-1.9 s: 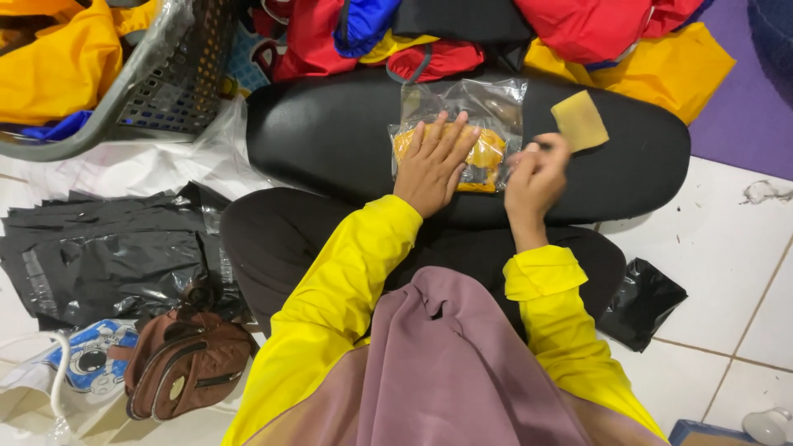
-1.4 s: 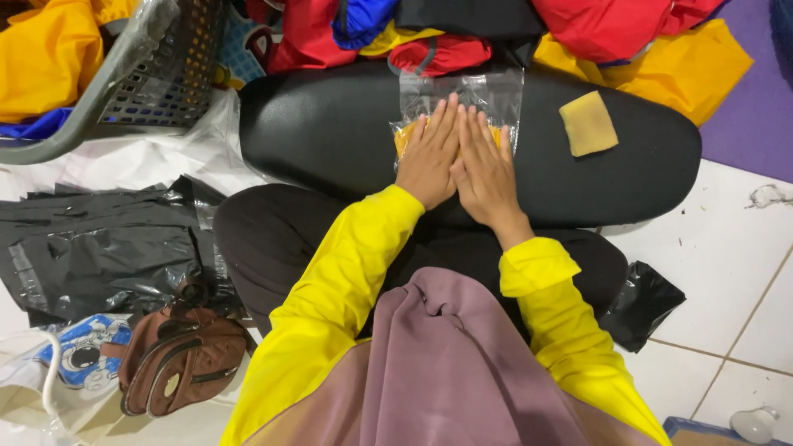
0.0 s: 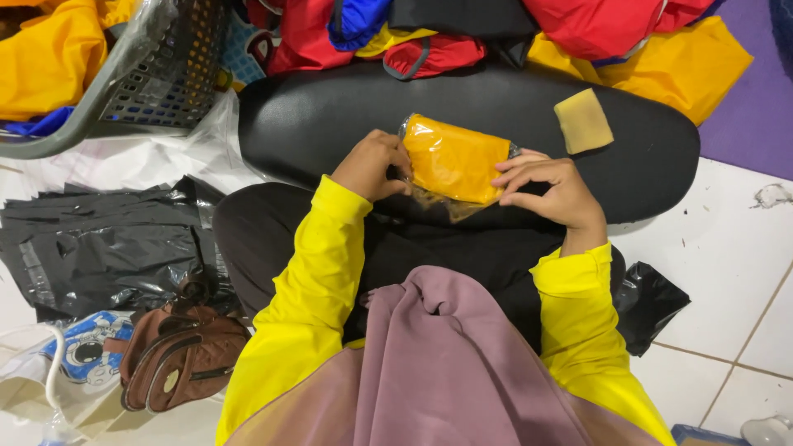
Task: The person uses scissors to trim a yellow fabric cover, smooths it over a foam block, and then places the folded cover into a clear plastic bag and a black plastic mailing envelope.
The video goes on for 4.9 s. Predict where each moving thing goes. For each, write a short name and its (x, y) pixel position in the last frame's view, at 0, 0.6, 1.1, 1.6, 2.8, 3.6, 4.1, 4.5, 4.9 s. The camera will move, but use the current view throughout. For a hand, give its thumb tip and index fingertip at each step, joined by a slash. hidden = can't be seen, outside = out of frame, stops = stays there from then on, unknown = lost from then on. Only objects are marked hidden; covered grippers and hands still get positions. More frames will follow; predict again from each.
folded yellow cover in clear plastic bag: (456, 161) (456, 152) (462, 153) (458, 155) (461, 172) (498, 160) (614, 109) (576, 136) (527, 156)
black plastic mailing envelope: (121, 258) (121, 258) (121, 258) (121, 258) (130, 266) (425, 116) (450, 100) (431, 122) (409, 124)
left hand: (402, 188)/(409, 178) (402, 159)/(398, 168) (415, 153)/(403, 151) (476, 161)/(487, 136) (223, 249)/(195, 246) (432, 204)/(434, 193) (453, 225)/(478, 157) (399, 186)/(416, 182) (478, 152)/(479, 116)
right hand: (496, 200)/(503, 197) (512, 172)/(528, 165) (408, 223)/(398, 183) (442, 164)/(435, 133) (436, 178)/(432, 144) (489, 163)/(516, 135) (638, 114)/(645, 93) (589, 120)/(606, 106) (523, 148)/(553, 128)

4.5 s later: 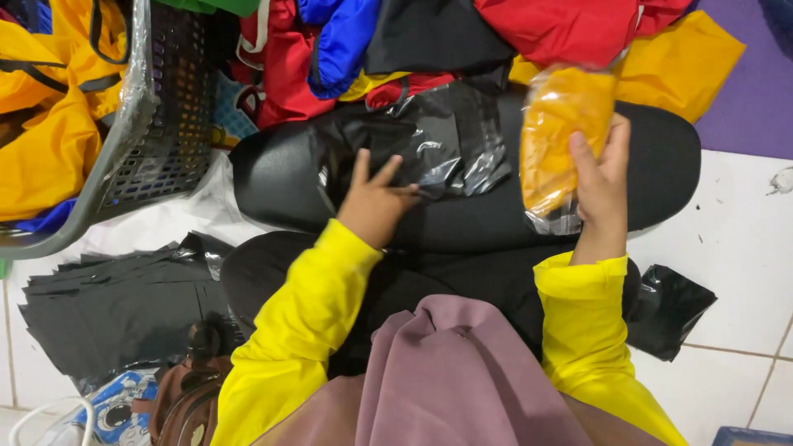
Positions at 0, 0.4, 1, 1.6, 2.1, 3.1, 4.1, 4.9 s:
folded yellow cover in clear plastic bag: (565, 145) (520, 167) (515, 185) (498, 191) (479, 184) (444, 192) hidden hidden
black plastic mailing envelope: (419, 146) (392, 157) (402, 114) (408, 116) (401, 128) (362, 156) (351, 219) (368, 222)
left hand: (398, 207)/(415, 201) (471, 168)/(466, 134) (475, 185)/(482, 158) (476, 188)/(492, 171) (445, 222)/(433, 201) (446, 215)/(453, 221) (411, 237)/(418, 237) (406, 238)/(409, 245)
right hand: (575, 129)/(593, 111) (515, 160)/(544, 135) (501, 182)/(526, 149) (496, 206)/(509, 148) (501, 184)/(509, 159) (463, 206)/(445, 196) (496, 199)/(474, 173) (472, 200)/(484, 212)

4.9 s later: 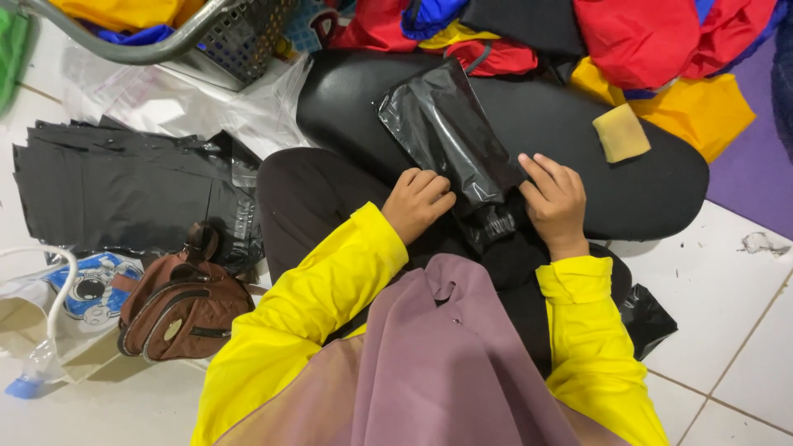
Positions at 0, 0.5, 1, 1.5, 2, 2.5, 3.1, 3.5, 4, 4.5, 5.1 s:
black plastic mailing envelope: (451, 142) (553, 137) (501, 157) (492, 149) (498, 133) (501, 135) (504, 133) (501, 128) (507, 130) (558, 132) (502, 142)
left hand: (452, 188)/(451, 196) (475, 84)/(491, 74) (456, 157)/(454, 160) (454, 185)/(488, 182) (443, 160)/(463, 168) (477, 121)/(461, 114) (527, 144)/(539, 103) (521, 145)/(533, 107) (507, 122)/(507, 77) (527, 136)/(528, 143) (515, 134)/(532, 97)
right hand: (522, 171)/(524, 188) (622, 146)/(623, 141) (550, 224)/(535, 215) (511, 212)/(486, 184) (525, 185)/(504, 176) (534, 141)/(526, 175) (552, 135)/(582, 114) (512, 141)/(539, 103) (515, 134)/(565, 112) (567, 150)/(582, 143) (498, 156)/(529, 112)

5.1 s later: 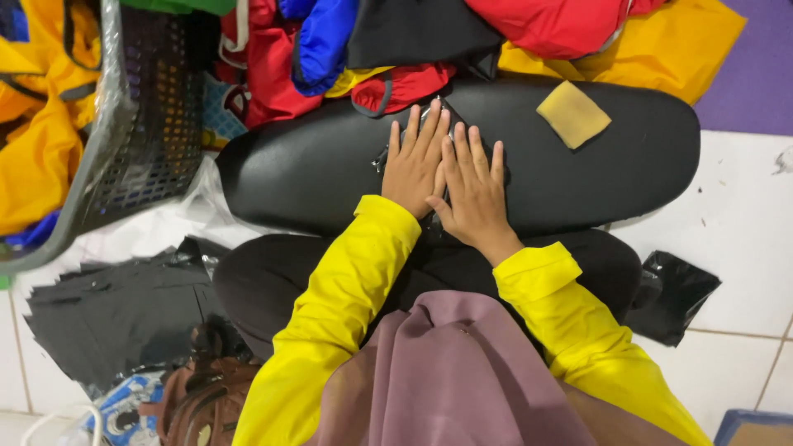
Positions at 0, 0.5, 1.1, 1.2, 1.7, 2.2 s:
black plastic mailing envelope: (436, 167) (437, 170) (459, 190) (472, 204) (760, 306) (703, 269)
left hand: (445, 157)/(448, 113) (446, 162)/(446, 118) (453, 191)/(449, 143) (464, 204)/(463, 155) (397, 195)/(403, 171) (399, 119)/(399, 96)
right hand: (426, 198)/(444, 138) (425, 195)/(444, 138) (453, 205)/(471, 184) (470, 226)/(486, 185) (754, 321)/(755, 302) (740, 236)/outside

